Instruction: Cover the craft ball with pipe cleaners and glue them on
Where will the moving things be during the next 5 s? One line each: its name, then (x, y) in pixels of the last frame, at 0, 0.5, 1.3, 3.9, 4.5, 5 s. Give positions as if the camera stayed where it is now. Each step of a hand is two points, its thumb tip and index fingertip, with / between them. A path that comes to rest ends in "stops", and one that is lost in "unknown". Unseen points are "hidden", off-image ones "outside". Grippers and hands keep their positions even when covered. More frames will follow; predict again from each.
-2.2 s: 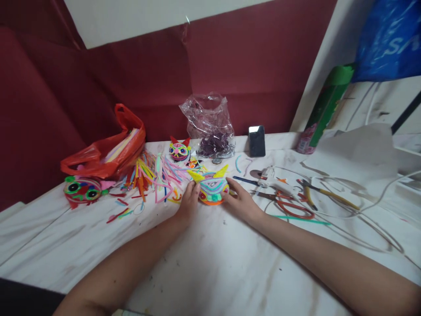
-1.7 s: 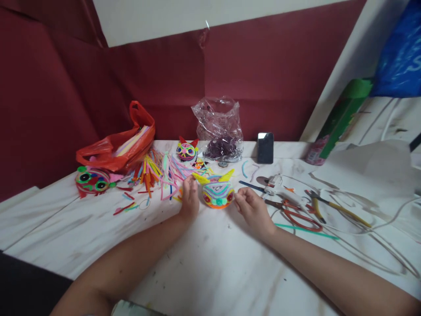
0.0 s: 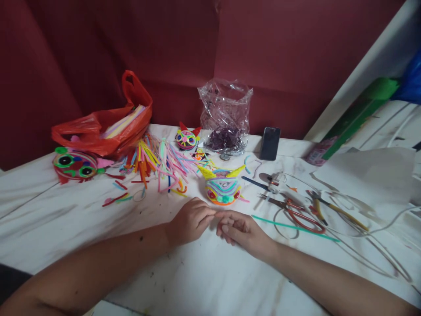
striped craft ball with yellow ears: (224, 189) (224, 189) (224, 189) hidden (203, 174) (203, 174)
long yellow pipe cleaner: hidden hidden hidden (230, 181) (255, 204) (240, 205)
left hand: (212, 215)/(217, 218) (210, 214)/(212, 220) (203, 207)/(201, 215) unknown
right hand: (221, 227)/(213, 218) (223, 228)/(211, 217) (219, 234)/(209, 215) (238, 190)/(234, 188) (273, 218)/(270, 213) (253, 208)/(250, 204)

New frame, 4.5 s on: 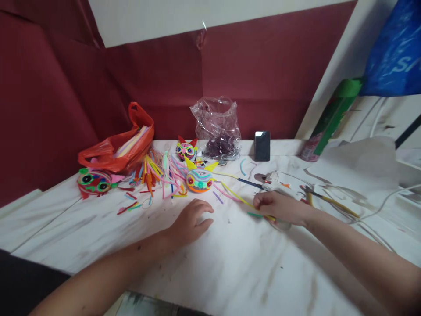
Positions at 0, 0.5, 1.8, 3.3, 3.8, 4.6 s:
long yellow pipe cleaner: (245, 201) (228, 201) (190, 243) (190, 257) (192, 248) (195, 239)
left hand: (208, 217)/(212, 213) (215, 205)/(215, 213) (219, 212)/(214, 218) (219, 213)/(215, 218) (216, 214)/(213, 218) (219, 211)/(215, 217)
right hand: (260, 211)/(258, 207) (237, 202)/(235, 200) (219, 205)/(220, 213) (217, 209)/(218, 214) stops

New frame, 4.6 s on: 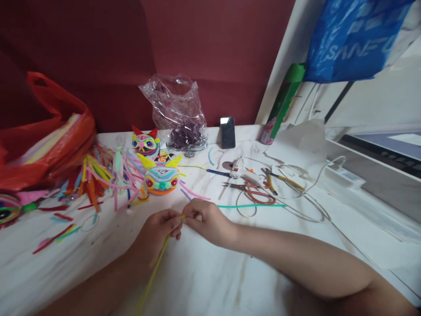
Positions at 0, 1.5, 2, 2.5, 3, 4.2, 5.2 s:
long yellow pipe cleaner: (157, 264) (153, 239) (129, 220) (107, 244) (107, 239) (119, 249) (107, 252)
left hand: (186, 218)/(182, 225) (172, 215)/(175, 214) (186, 219)/(185, 220) (182, 220)/(181, 225) (181, 221)/(180, 225) (184, 222)/(185, 225) (181, 219)/(180, 222)
right hand: (185, 218)/(187, 224) (192, 203)/(196, 209) (189, 215)/(190, 223) (184, 217)/(185, 222) (185, 220)/(185, 223) (192, 219)/(190, 227) (185, 218)/(187, 223)

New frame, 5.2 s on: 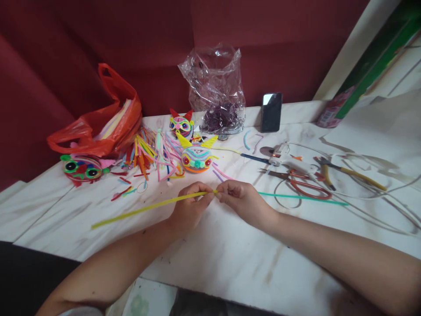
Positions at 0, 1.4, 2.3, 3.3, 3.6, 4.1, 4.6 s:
long yellow pipe cleaner: (153, 207) (157, 193) (164, 190) (181, 180) (178, 175) (173, 182) (172, 174)

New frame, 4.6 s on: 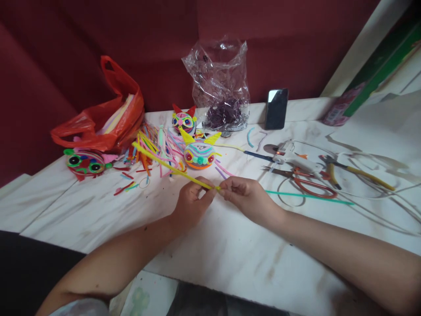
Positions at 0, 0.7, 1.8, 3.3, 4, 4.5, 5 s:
long yellow pipe cleaner: (175, 169) (177, 172) (175, 180) (191, 174) (195, 173) (185, 177) (198, 177)

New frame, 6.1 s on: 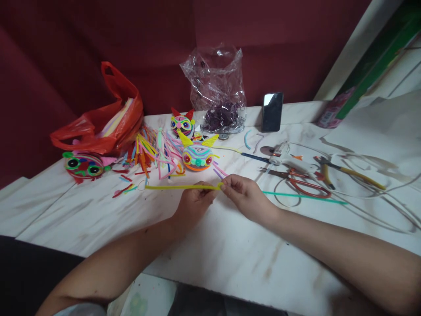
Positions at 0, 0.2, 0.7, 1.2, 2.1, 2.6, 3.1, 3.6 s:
long yellow pipe cleaner: (183, 187) (187, 180) (198, 169) (180, 169) (188, 178) (196, 177) (188, 178) (185, 180)
right hand: (219, 186)/(224, 194) (219, 187)/(225, 196) (223, 196)/(221, 201) (217, 192)/(216, 201) (218, 189)/(219, 197) (222, 196)/(222, 202) (220, 191)/(222, 198) (218, 192)/(220, 197)

